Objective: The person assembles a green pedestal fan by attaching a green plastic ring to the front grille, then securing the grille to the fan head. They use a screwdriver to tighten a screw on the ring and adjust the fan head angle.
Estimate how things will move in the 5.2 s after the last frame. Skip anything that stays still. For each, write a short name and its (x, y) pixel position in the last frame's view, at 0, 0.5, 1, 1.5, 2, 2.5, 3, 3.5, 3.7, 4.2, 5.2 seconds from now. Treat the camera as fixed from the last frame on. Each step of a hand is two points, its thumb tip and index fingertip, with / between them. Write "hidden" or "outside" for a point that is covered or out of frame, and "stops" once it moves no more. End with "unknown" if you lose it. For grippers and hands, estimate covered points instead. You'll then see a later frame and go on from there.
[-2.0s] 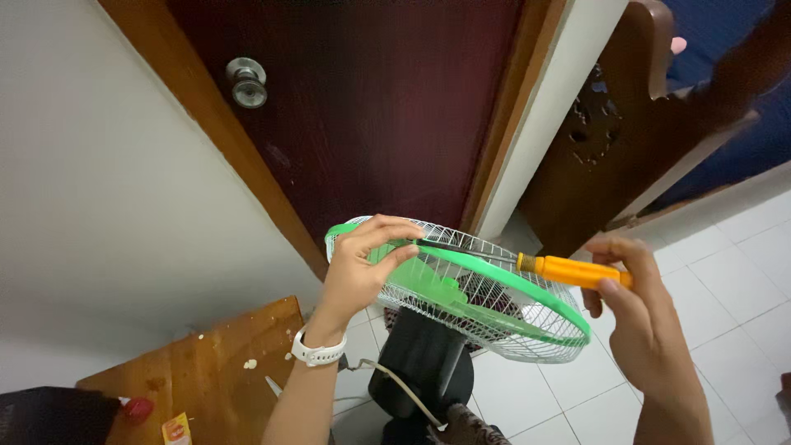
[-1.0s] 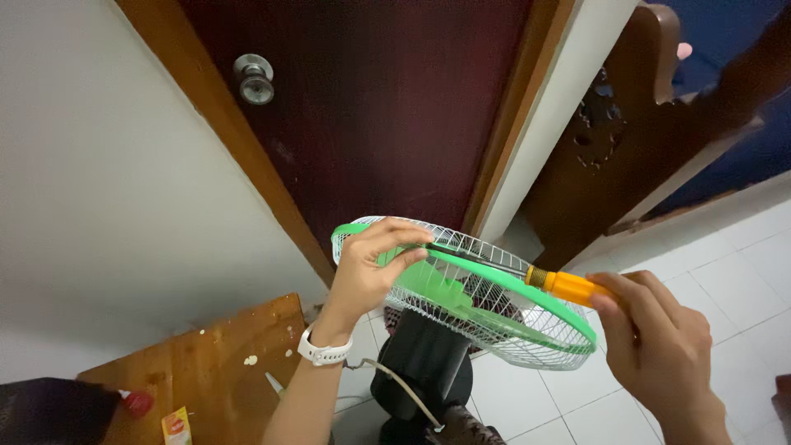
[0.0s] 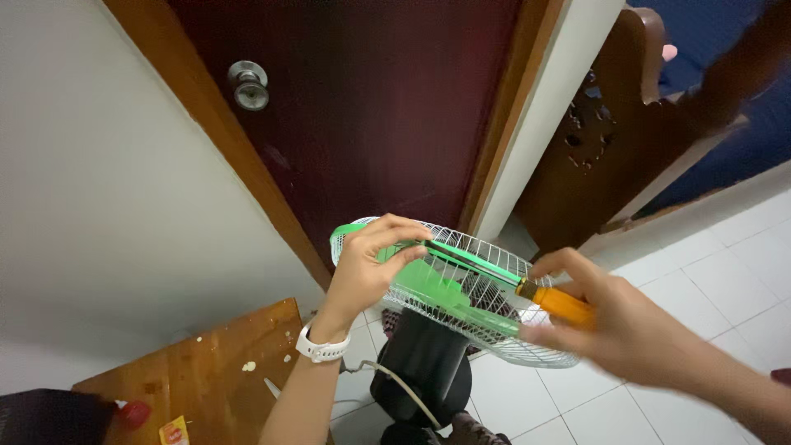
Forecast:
orange-handled screwdriver: (528, 289) (533, 273) (536, 265) (535, 288) (537, 276) (530, 286) (536, 279) (529, 290) (532, 291) (532, 279) (612, 291)
left hand: (424, 253)/(430, 237) (426, 257)/(431, 240) (421, 261)/(427, 244) (422, 260)/(430, 245) (424, 261)/(428, 245) (419, 262)/(423, 246) (423, 263)/(430, 248) (419, 265)/(423, 249) (421, 264)/(424, 246) (419, 265)/(423, 249) (381, 249)/(389, 218)
right hand: (539, 311)/(549, 285) (546, 291)/(547, 272) (559, 296)/(558, 263) (541, 288)/(550, 303) (552, 302)/(552, 268) (536, 270)/(553, 312) (554, 300)/(555, 273) (536, 269)/(549, 320) (543, 311)/(548, 289) (544, 301)/(549, 274) (579, 333)/(601, 304)

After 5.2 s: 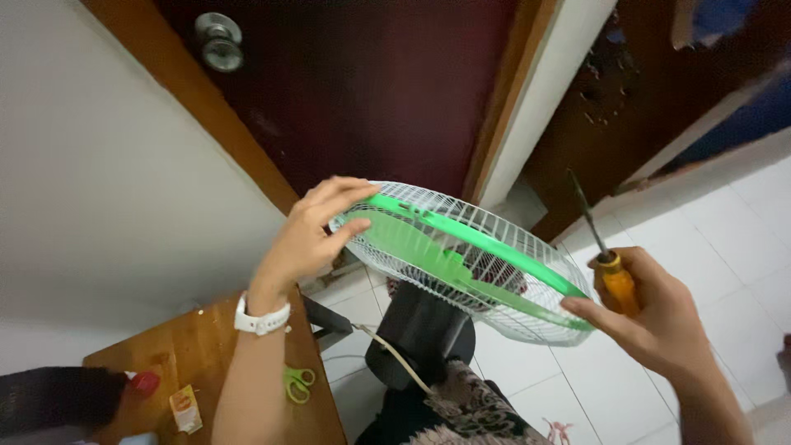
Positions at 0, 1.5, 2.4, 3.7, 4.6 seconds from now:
orange-handled screwdriver: (607, 257) (552, 266) (522, 254) (521, 238) (524, 245)
left hand: (368, 221)/(375, 189) (397, 227)/(397, 201) (409, 223)/(415, 207) (406, 224)/(413, 211) (411, 221)/(419, 208)
right hand: (572, 300)/(595, 271) (562, 298)/(562, 261) (549, 278)/(531, 245) (538, 238)/(543, 253) (532, 235)/(545, 255)

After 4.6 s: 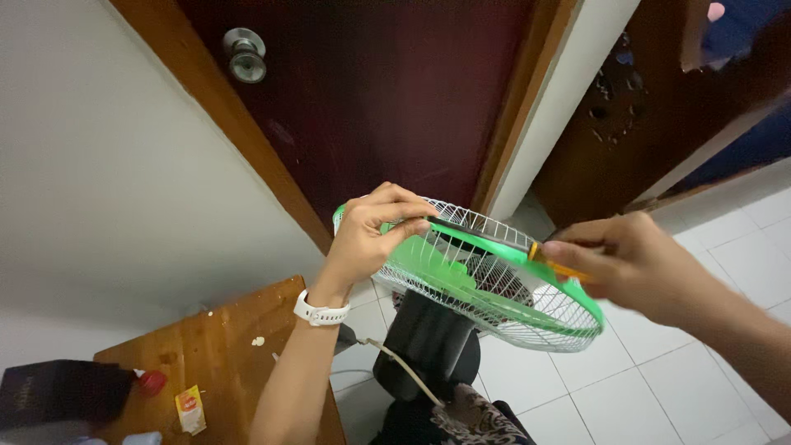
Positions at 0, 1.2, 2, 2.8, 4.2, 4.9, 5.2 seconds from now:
orange-handled screwdriver: (535, 251) (525, 253) (639, 299) (627, 309) (635, 310) (637, 313) (635, 332)
green pedestal fan: (460, 274) (453, 270) (462, 268) (464, 269) (411, 273) (424, 259) (425, 258)
left hand: (427, 224)/(436, 212) (420, 220)/(428, 205) (402, 198)/(393, 194) (402, 194)/(393, 185) (477, 309)/(475, 298) (480, 306)/(482, 303) (487, 355)/(488, 359)
right hand: (543, 241)/(555, 261) (530, 239)/(529, 279) (574, 324)/(595, 295) (566, 336)/(584, 304) (590, 322)/(580, 309) (597, 322)/(592, 314) (588, 330)/(583, 321)

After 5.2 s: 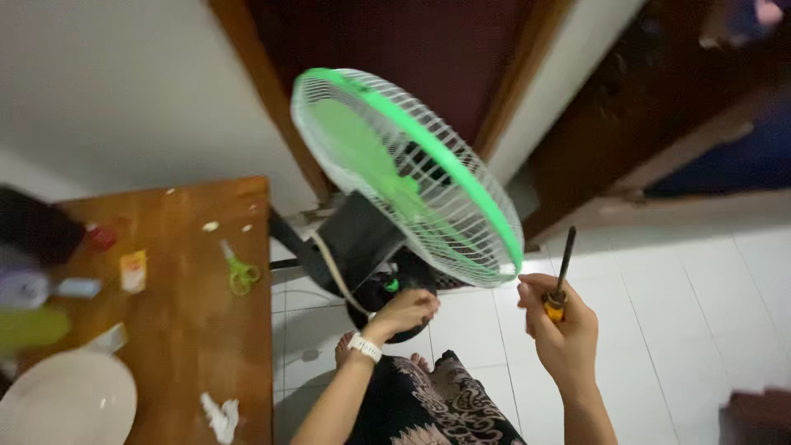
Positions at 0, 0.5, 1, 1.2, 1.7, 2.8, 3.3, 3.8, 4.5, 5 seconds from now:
orange-handled screwdriver: (557, 294) (283, 313) (232, 295) (220, 296) (211, 305) (186, 277) stops
green pedestal fan: (398, 195) (398, 195) (398, 195) (398, 195) (398, 195) (396, 152) (412, 159) (484, 168) (430, 153) (437, 157)
left hand: (437, 304)/(438, 309) (231, 330)/(236, 318) (194, 389)/(170, 379) (190, 393)/(165, 383) (197, 382)/(181, 369) (385, 216)/(372, 214) (379, 222)/(373, 221) (417, 205)/(412, 194) (409, 197)/(405, 186) (338, 163)/(332, 158)
right hand: (524, 290)/(523, 282) (295, 319)/(292, 316) (238, 302)/(240, 293) (234, 305)/(237, 292) (214, 315)/(225, 294) (488, 304)/(487, 302) (531, 251)/(532, 236) (537, 224)/(540, 200) (443, 223)/(481, 196) (440, 233)/(472, 204)

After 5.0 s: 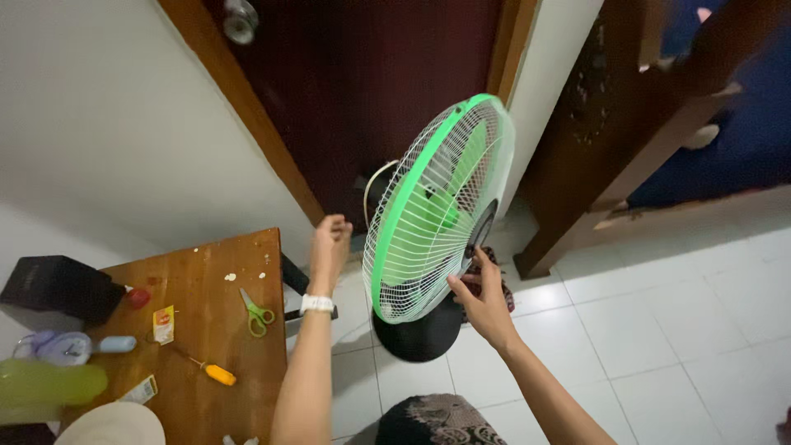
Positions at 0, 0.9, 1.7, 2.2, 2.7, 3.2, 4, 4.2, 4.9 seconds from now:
green pedestal fan: (440, 213) (493, 213) (480, 192) (501, 190) (497, 187) (463, 196) (510, 193) (506, 188) (485, 197)
left hand: (351, 225)/(345, 220) (453, 247)/(465, 224) (453, 244)/(460, 221) (443, 250)/(387, 227) (426, 248)/(346, 243) (402, 281)/(354, 291) (392, 237)/(348, 234) (379, 202)/(360, 202) (336, 199)/(328, 198)
right hand: (451, 277)/(477, 247) (531, 239)/(536, 219) (502, 133)/(500, 110) (499, 147)/(498, 116) (505, 143)/(506, 119) (506, 131)/(498, 121) (507, 110)/(499, 78) (482, 125)/(469, 77) (466, 151)/(476, 98)

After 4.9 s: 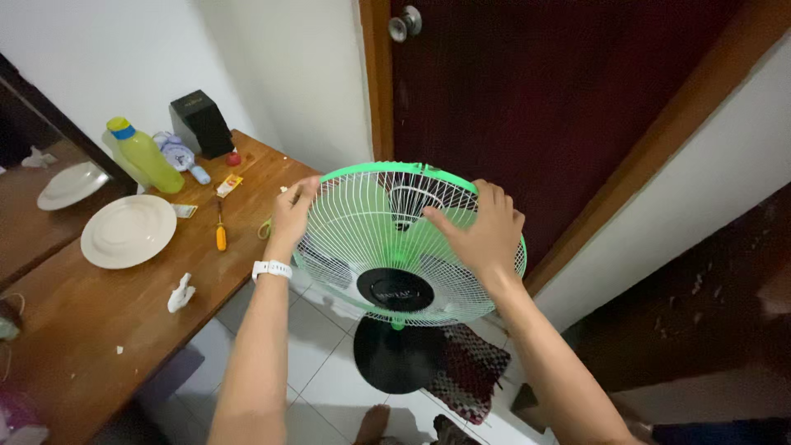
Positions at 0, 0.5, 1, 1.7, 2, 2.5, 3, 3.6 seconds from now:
left hand: (314, 181)/(320, 181) (333, 216)/(326, 203) (317, 295)/(293, 287) (324, 293)/(300, 287) (325, 295)/(284, 282) (372, 351)/(343, 310) (374, 362)/(348, 322) (364, 327)/(341, 286)
right hand: (425, 215)/(478, 183) (468, 214)/(491, 173) (512, 244)/(527, 230) (506, 252)/(524, 236) (501, 259)/(539, 240) (488, 330)/(516, 289) (487, 335)/(514, 295) (465, 306)/(499, 264)

